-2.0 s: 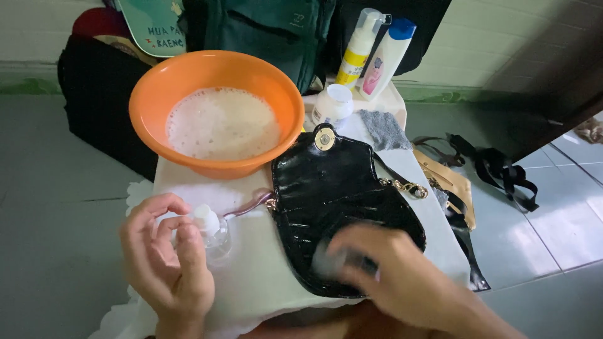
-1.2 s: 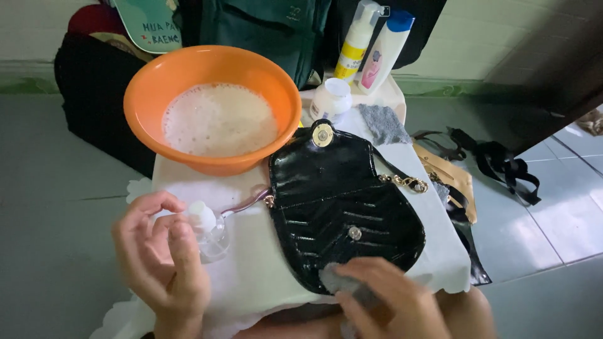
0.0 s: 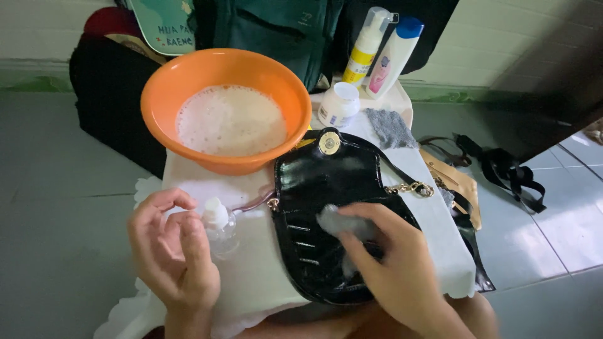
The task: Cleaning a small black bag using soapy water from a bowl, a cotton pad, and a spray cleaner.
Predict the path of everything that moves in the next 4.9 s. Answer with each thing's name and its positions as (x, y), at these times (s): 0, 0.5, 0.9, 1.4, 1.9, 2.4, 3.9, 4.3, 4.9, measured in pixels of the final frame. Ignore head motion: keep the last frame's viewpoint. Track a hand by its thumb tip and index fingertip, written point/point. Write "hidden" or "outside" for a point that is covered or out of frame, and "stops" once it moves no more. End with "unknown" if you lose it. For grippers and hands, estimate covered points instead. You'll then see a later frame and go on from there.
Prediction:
gray cleaning pad: (343, 224) (303, 248) (353, 256) (387, 239) (342, 286) (363, 264) (439, 205) (434, 204) (433, 204)
small clear spray bottle: (220, 230) (220, 230) (220, 230) (220, 230) (220, 230) (220, 230) hidden (324, 225) (231, 271)
left hand: (193, 221)/(176, 198) (194, 220)/(178, 196) (192, 220)/(175, 196) (190, 218)/(174, 197) (193, 219)/(177, 195) (243, 229)/(206, 194) (332, 257)/(369, 224) (319, 231)/(345, 195) (239, 265)/(250, 228)
right hand: (342, 254)/(333, 225) (311, 257)/(294, 236) (361, 270)/(346, 248) (384, 269)/(372, 241) (354, 300)/(345, 273) (369, 283)/(364, 253) (436, 208)/(441, 196) stops

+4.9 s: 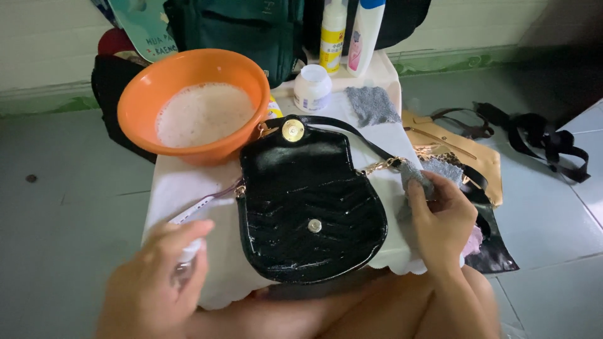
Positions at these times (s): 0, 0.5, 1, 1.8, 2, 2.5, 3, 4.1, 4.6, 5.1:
small clear spray bottle: (187, 262) (289, 209) (280, 223) (183, 251) (181, 250) (189, 247) (174, 249) (186, 285) (208, 299) (226, 267)
left hand: (202, 256)/(201, 222) (289, 211)/(308, 180) (287, 226)/(301, 196) (205, 236)/(189, 215) (202, 235)/(186, 215) (212, 233)/(203, 213) (213, 229)/(179, 213) (196, 284)/(206, 245) (212, 297)/(228, 261) (243, 278)/(259, 244)

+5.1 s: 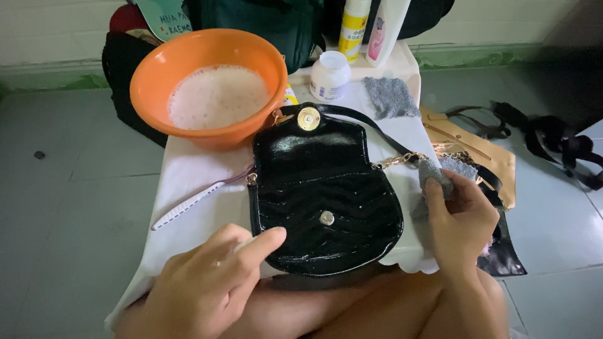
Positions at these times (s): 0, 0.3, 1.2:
left hand: (255, 266)/(274, 233) (262, 255)/(282, 221) (268, 248)/(290, 220)

